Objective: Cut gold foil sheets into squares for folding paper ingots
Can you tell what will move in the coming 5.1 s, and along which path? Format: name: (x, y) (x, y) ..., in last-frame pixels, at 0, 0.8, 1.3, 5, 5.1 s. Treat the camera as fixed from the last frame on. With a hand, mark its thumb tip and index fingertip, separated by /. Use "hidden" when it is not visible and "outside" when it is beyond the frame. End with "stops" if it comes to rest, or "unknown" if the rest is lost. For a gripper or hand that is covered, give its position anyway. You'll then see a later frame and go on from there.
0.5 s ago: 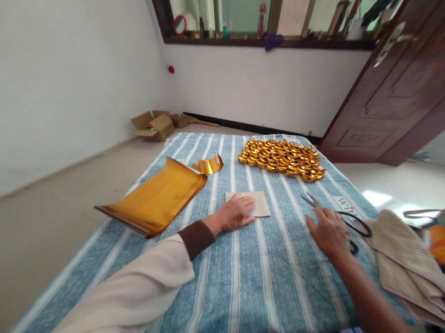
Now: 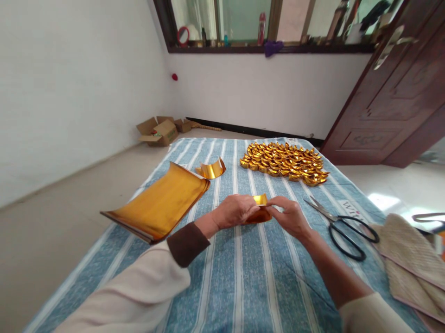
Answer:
small gold foil piece: (256, 208) (249, 212) (250, 212) (212, 171) (212, 171)
left hand: (258, 208)/(254, 211) (232, 209)/(232, 208) (233, 210)/(232, 212) (140, 244)/(139, 251) (136, 244)/(137, 254)
right hand: (268, 208)/(265, 208) (263, 198)/(263, 196) (261, 204)/(261, 202) (256, 203)/(258, 202) (256, 203)/(258, 202)

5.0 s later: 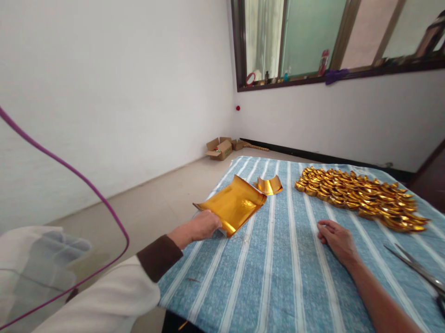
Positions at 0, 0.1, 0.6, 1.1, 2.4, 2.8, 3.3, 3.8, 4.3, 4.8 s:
large gold foil sheet with pale backing: (233, 203) (233, 203) (235, 201) (237, 200) (334, 256) (328, 257) (319, 250) (318, 251) (322, 254) (323, 254)
left hand: (218, 228)/(217, 233) (216, 227)/(216, 234) (217, 220)/(216, 226) (219, 213)/(217, 219) (302, 260)/(312, 253) (305, 248)/(304, 242) (290, 231)/(290, 233) (284, 228)/(284, 220) (324, 263)/(316, 247) (325, 265)/(317, 248)
right hand: (318, 224)/(317, 224) (318, 224)/(317, 224) (318, 223)/(317, 223) (318, 223)/(315, 224) (371, 283)/(357, 278) (354, 242)/(345, 247) (343, 240)/(350, 245) (343, 243)/(345, 231) (345, 245)/(345, 235) (346, 242)/(345, 236)

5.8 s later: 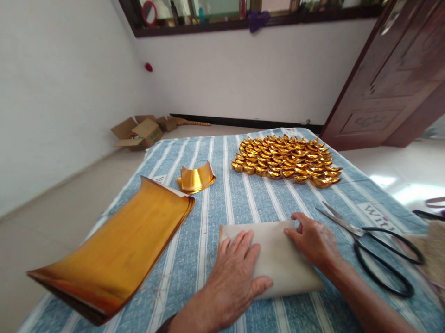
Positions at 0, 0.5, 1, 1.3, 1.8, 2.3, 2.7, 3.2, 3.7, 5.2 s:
left hand: (269, 283)/(260, 252) (277, 294)/(262, 249) (278, 322)/(264, 245) (276, 326)/(265, 242) (280, 324)/(261, 244) unknown
right hand: (290, 228)/(291, 218) (293, 229)/(288, 235) (267, 239)/(280, 233) (270, 248)/(263, 246) (264, 257)/(265, 234) (263, 270)/(272, 239) (266, 268)/(270, 239) (264, 266)/(271, 238) (264, 278)/(271, 242) (321, 281)/(315, 243)

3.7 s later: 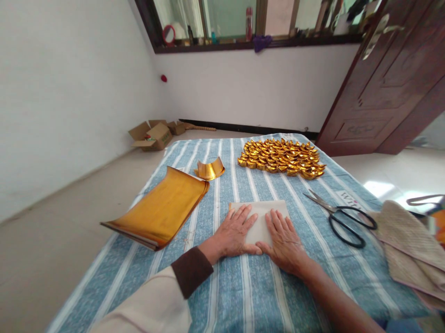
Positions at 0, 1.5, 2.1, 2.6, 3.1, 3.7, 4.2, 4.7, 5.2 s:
black-handled scissors: (332, 212) (332, 212) (332, 212) (332, 209) (330, 217) (325, 239) (312, 226) (309, 222) (309, 222)
large gold foil sheet with pale backing: (260, 224) (261, 225) (264, 226) (256, 222) (257, 221) (256, 221) (255, 213) (257, 209) (257, 210)
left hand: (262, 254)/(256, 216) (236, 253)/(240, 214) (243, 257)/(250, 217) (270, 247)/(277, 225) (271, 243)/(275, 219) (272, 249)/(275, 221) (272, 234)/(276, 212) (275, 231)/(274, 210) (274, 226)/(274, 209)
right hand: (260, 242)/(267, 216) (303, 243)/(300, 219) (300, 238)/(295, 223) (329, 216)/(336, 220) (338, 229)/(338, 230) (346, 256)/(344, 253) (328, 236)/(327, 235) (326, 231)/(323, 231) (316, 228)/(317, 235)

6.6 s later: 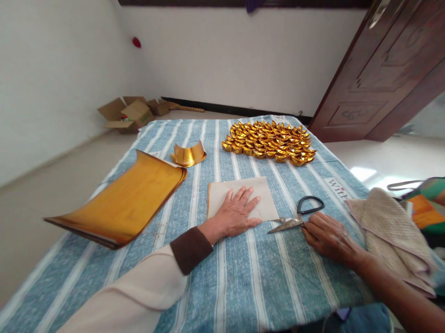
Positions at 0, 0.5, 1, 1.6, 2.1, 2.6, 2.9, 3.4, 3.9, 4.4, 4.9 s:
black-handled scissors: (296, 221) (293, 222) (286, 222) (288, 225) (287, 224) (279, 221) (280, 225) (275, 225) (276, 226) (267, 223) (267, 226)
right hand: (306, 226)/(312, 238) (300, 228)/(306, 240) (293, 226)/(300, 239) (296, 231)/(302, 244) (295, 230)/(300, 242) (285, 225)/(291, 240) (290, 232)/(296, 246) (282, 231)/(289, 245) (283, 233)/(290, 247) (273, 228)/(278, 241) (272, 231)/(279, 245)

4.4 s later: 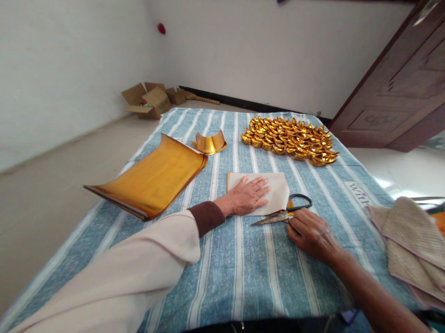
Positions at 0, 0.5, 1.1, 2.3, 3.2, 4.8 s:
black-handled scissors: (284, 216) (283, 218) (275, 220) (264, 223) (257, 223) (337, 197)
right hand: (290, 221)/(294, 233) (290, 223)/(294, 237) (283, 224)/(286, 238) (268, 226)/(273, 240) (262, 226)/(265, 240) (284, 181)/(286, 188)

